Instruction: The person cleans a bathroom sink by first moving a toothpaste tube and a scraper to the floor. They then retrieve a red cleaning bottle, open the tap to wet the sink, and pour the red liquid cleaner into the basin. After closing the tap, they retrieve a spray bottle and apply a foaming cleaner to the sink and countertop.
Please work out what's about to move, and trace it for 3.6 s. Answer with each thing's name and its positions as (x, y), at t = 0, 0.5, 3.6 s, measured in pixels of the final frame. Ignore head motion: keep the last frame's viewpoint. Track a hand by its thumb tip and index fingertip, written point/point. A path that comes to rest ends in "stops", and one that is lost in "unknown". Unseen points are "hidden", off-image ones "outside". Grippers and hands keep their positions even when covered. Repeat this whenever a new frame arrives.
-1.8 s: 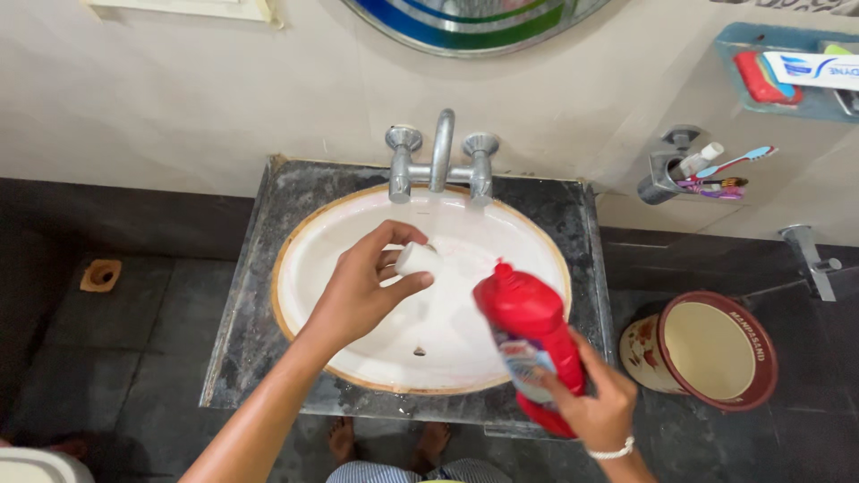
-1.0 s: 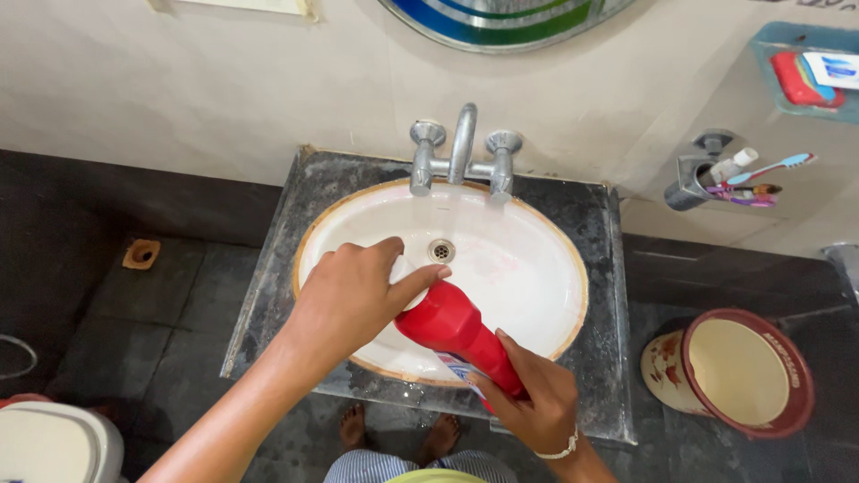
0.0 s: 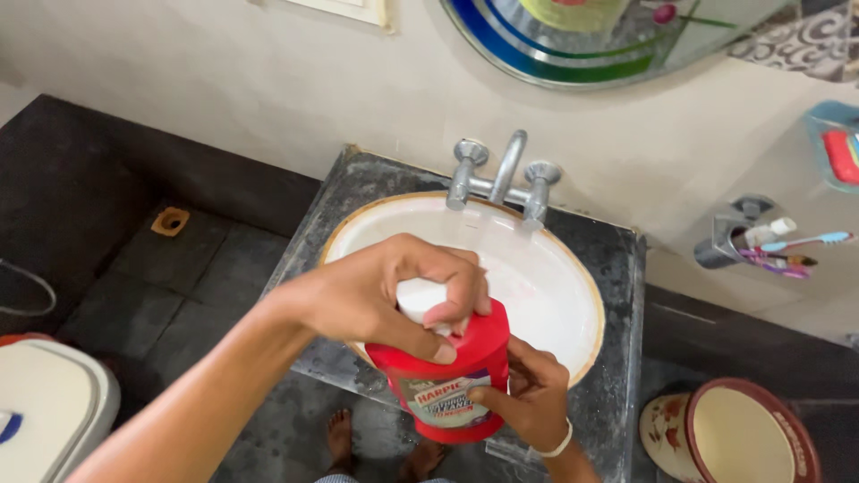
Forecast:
red cleaner bottle: (447, 372) (380, 341) hidden
white bottle cap: (421, 301) (348, 271) hidden
left hand: (445, 358)/(424, 321) (332, 372)/(309, 285) unknown
right hand: (472, 388)/(484, 331) (402, 350)/(409, 299) (80, 406)/(87, 394)

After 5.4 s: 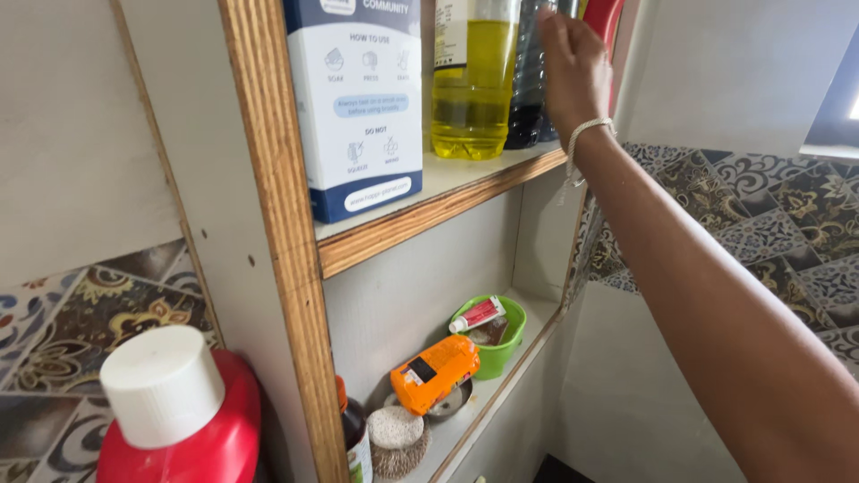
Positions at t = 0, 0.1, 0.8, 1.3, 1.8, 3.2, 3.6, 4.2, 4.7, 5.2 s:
blue spray bottle with black trigger: hidden (550, 102) (552, 52) (552, 38) (553, 34) outside outside hidden hidden hidden
left hand: outside/(493, 474) outside/(493, 474) (523, 434)/(503, 397) (491, 409)/(470, 379) (493, 406)/(486, 382) outside/(679, 429) outside unknown
right hand: (540, 26)/(562, 20) (544, 36)/(564, 28) (530, 96)/(554, 88) (530, 93)/(553, 90) (530, 89)/(563, 75) (833, 446)/outside outside unknown

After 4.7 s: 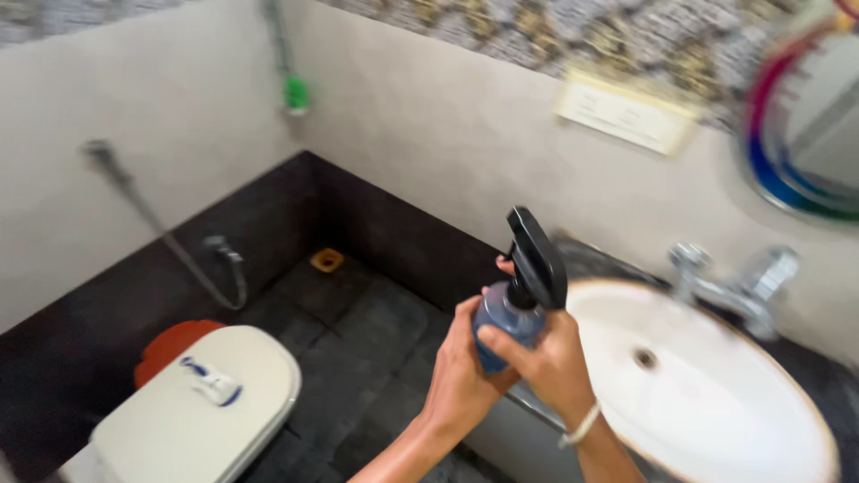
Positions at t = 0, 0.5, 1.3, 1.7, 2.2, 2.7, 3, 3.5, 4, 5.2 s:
blue spray bottle with black trigger: (511, 311) (780, 443) (668, 418) (624, 365) (610, 354) (606, 349) (626, 366) (645, 370) (622, 390) outside
left hand: (528, 364)/(488, 297) outside/(728, 408) (680, 478)/(658, 433) (637, 409)/(628, 397) (618, 390)/(613, 382) (609, 387)/(606, 381) (624, 406)/(626, 397) (645, 411)/(645, 404) (635, 441)/(624, 419) outside
right hand: (484, 335)/(503, 268) (786, 408)/(783, 381) (662, 348)/(657, 348) (612, 301)/(613, 308) (600, 290)/(603, 298) (601, 287)/(605, 298) (627, 301)/(629, 314) (642, 303)/(643, 316) (603, 321)/(607, 324) (550, 411)/(552, 414)

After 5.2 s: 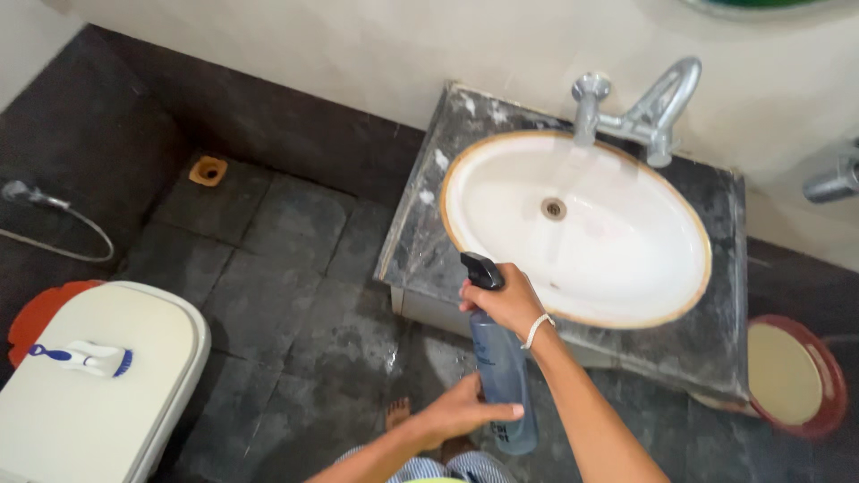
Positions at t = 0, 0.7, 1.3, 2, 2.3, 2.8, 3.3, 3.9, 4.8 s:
blue spray bottle with black trigger: (498, 360) (514, 401) (548, 421) (558, 402) (552, 396) (613, 475) outside outside (839, 455)
left hand: (519, 411)/(512, 385) (535, 458)/(529, 432) (573, 482)/(559, 448) (580, 463)/(564, 429) (573, 458)/(557, 422) outside outside outside outside
right hand: (464, 288)/(468, 289) (472, 328)/(475, 321) (505, 352)/(504, 337) (518, 327)/(516, 320) (511, 324)/(515, 319) (571, 393)/(574, 382) (689, 435)/(686, 423) (766, 452)/(767, 446) (839, 358)/(839, 356)

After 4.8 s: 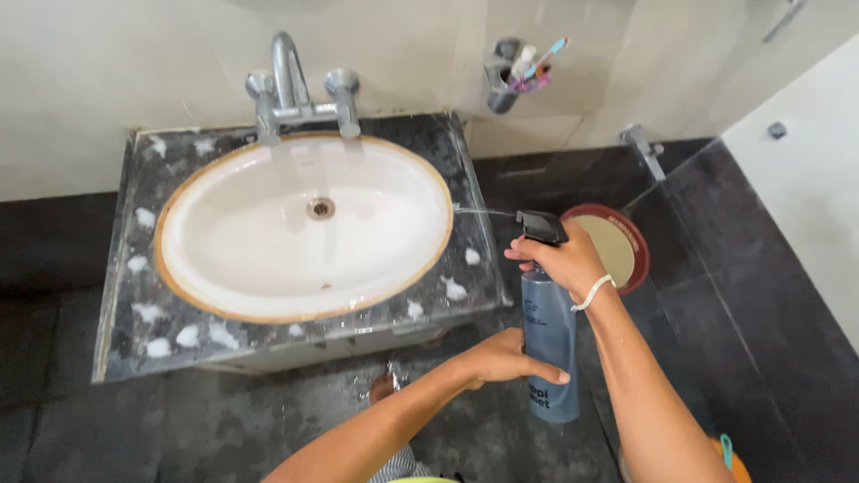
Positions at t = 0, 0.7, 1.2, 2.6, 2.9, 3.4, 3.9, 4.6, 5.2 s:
blue spray bottle with black trigger: (549, 326) (498, 204) (452, 167) (564, 349) (542, 374) (481, 385) (386, 374) (261, 343) (240, 378)
left hand: (559, 382)/(559, 358) (506, 240)/(511, 230) (471, 199)/(473, 199) (589, 406)/(579, 384) (573, 423)/(561, 400) (520, 423)/(509, 405) (424, 411)/(418, 386) (287, 390)/(295, 362) (271, 417)/(281, 389)
right hand: (517, 246)/(521, 243) (471, 133)/(471, 134) (411, 108)/(413, 109) (521, 276)/(522, 275) (489, 301)/(487, 302) (409, 327)/(415, 329) (307, 328)/(309, 325) (177, 280)/(183, 273) (143, 328)/(153, 319)

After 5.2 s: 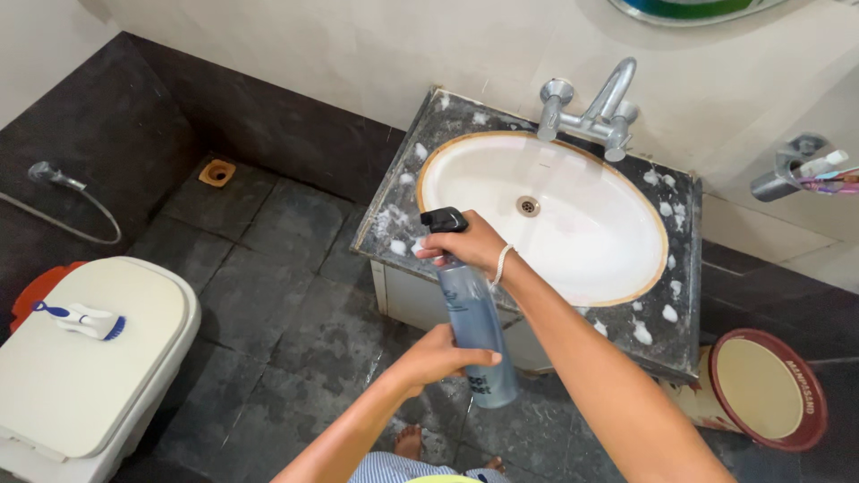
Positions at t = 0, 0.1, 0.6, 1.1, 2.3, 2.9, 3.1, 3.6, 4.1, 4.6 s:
blue spray bottle with black trigger: (471, 315) (466, 322) (532, 248) (567, 242) (632, 408) outside outside outside outside outside
left hand: (495, 358)/(487, 342) (490, 361)/(483, 348) (538, 300)/(533, 286) (569, 294)/(565, 280) outside/(623, 425) outside outside outside outside outside/(856, 457)
right hand: (427, 241)/(429, 238) (421, 245)/(423, 242) (510, 157)/(511, 156) (554, 142)/(555, 140) (595, 317)/(586, 311) (733, 443)/(726, 442) (793, 470)/(782, 466) (842, 423)/(829, 420) (855, 372)/(841, 372) outside

